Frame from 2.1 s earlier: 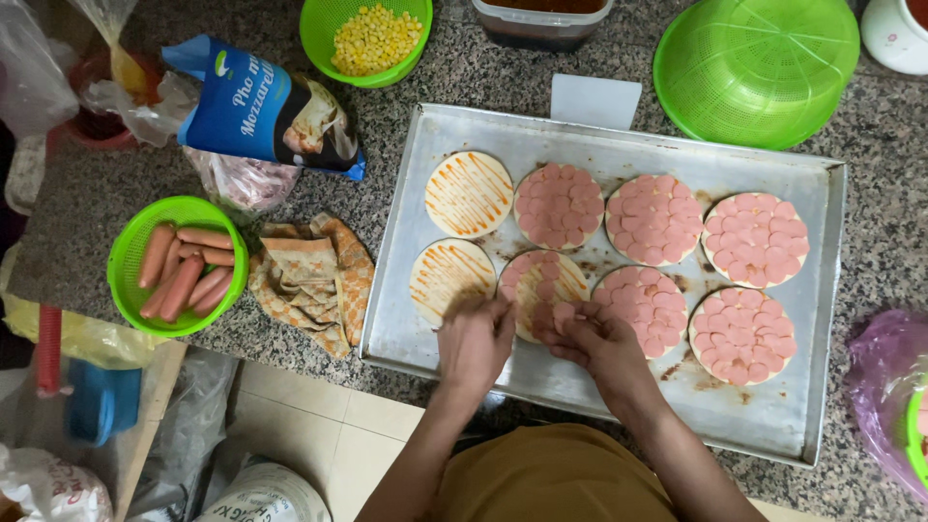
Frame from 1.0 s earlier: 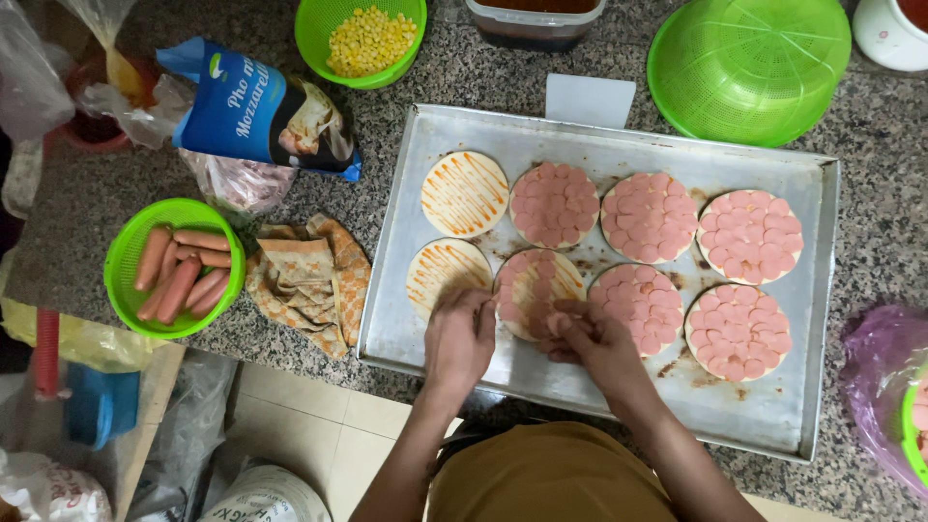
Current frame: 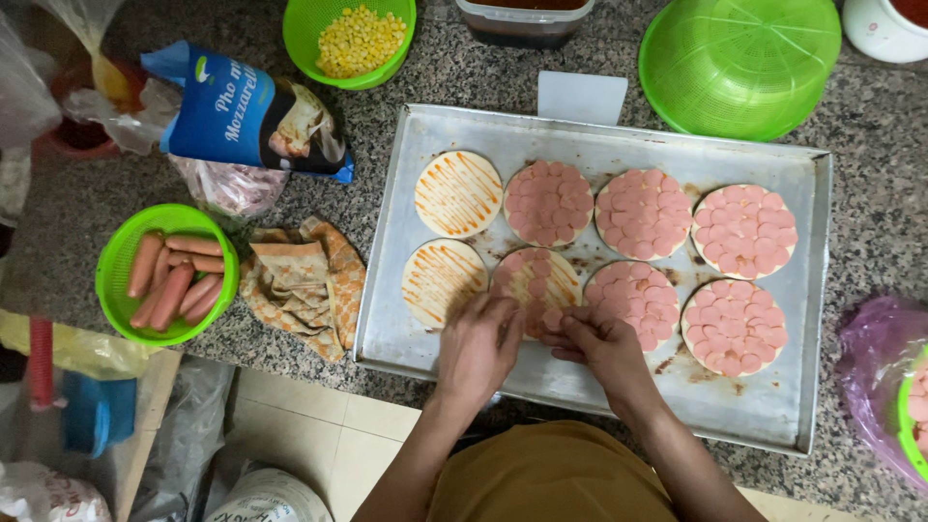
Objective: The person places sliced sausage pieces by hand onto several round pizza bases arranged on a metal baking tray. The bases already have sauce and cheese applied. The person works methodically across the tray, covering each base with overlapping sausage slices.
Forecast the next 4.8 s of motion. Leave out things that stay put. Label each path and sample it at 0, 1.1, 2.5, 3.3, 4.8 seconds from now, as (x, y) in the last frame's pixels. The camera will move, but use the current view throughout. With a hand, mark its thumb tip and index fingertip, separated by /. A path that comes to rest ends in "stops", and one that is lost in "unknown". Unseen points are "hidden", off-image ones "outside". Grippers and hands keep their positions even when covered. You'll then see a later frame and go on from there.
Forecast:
left hand: (525, 316)/(521, 313) (527, 265)/(520, 261) (524, 282)/(516, 285) (522, 295)/(508, 312) (722, 412)/(705, 412)
right hand: (563, 320)/(558, 313) (571, 304)/(564, 298) (563, 313)/(552, 308) (686, 326)/(671, 323) outside

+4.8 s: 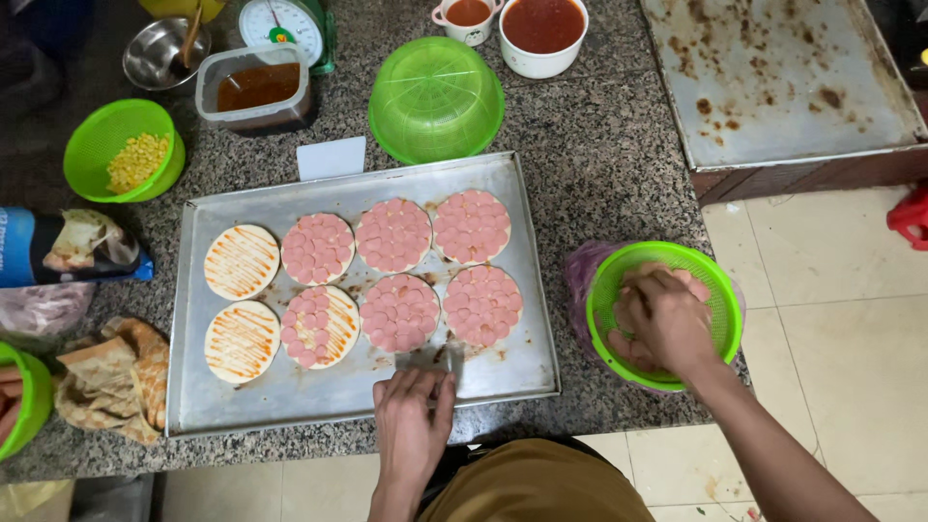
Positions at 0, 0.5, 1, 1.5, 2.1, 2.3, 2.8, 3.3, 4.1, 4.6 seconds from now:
handful of pink sausage slices: hidden (629, 339) (632, 349) (631, 345) (455, 363) (405, 373) (344, 369) (359, 361) (362, 361) (370, 361)
left hand: (447, 380)/(447, 386) (456, 384)/(453, 388) (459, 386)/(454, 393) (469, 385)/(468, 388) (425, 364)/(421, 343) (375, 373)/(379, 360) (279, 358)/(284, 355) (300, 340)/(305, 335) (311, 353)/(308, 355) (281, 349)/(276, 356)
right hand: (630, 297)/(626, 286) (586, 335)/(589, 331) (582, 376)/(600, 359) (650, 296)/(629, 313) (443, 304)/(434, 302) (387, 315)/(372, 310) (333, 354)/(321, 352) (347, 355)/(338, 341) (348, 310)/(346, 300) (360, 324)/(351, 333)

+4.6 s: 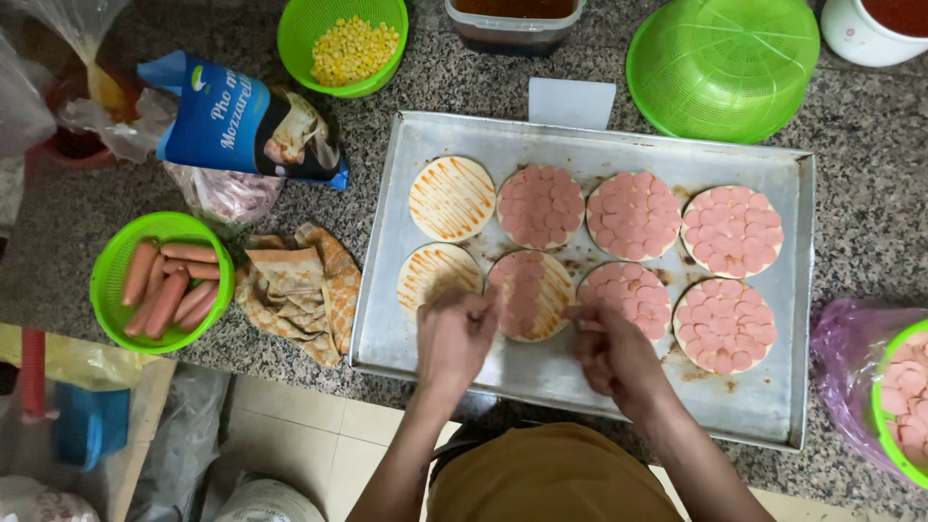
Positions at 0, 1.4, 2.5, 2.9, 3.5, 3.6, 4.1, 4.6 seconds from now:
handful of pink sausage slices: (594, 352) (555, 323) (562, 321) (560, 324) (569, 324) (569, 325) (568, 319) (573, 327)
left hand: (503, 312)/(493, 317) (550, 310)/(549, 301) (506, 278)/(499, 278) (543, 316)/(544, 308) (485, 293)/(477, 300) (494, 295)/(487, 304) (507, 287)/(500, 295) (550, 324)/(551, 327)
right hand: (593, 309)/(569, 313) (561, 312)/(542, 297) (561, 317)/(555, 304) (551, 316)/(543, 307) (566, 321)/(562, 309) (567, 318)/(556, 309) (565, 314)/(559, 308) (566, 315)/(553, 324)

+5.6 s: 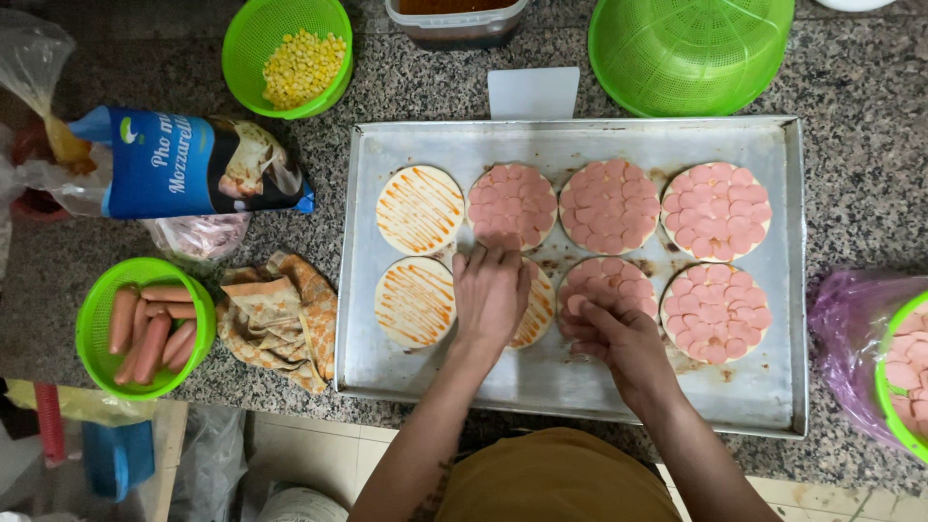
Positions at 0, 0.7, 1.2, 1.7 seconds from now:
handful of pink sausage slices: (580, 307) (581, 313) (587, 315) (617, 304)
left hand: (530, 269)/(518, 271) (548, 281)/(540, 280) (541, 283)/(528, 284) (603, 348)/(604, 351)
right hand: (577, 303)/(575, 297) (575, 304)/(568, 304) (582, 304)/(573, 301) (635, 286)/(610, 278)

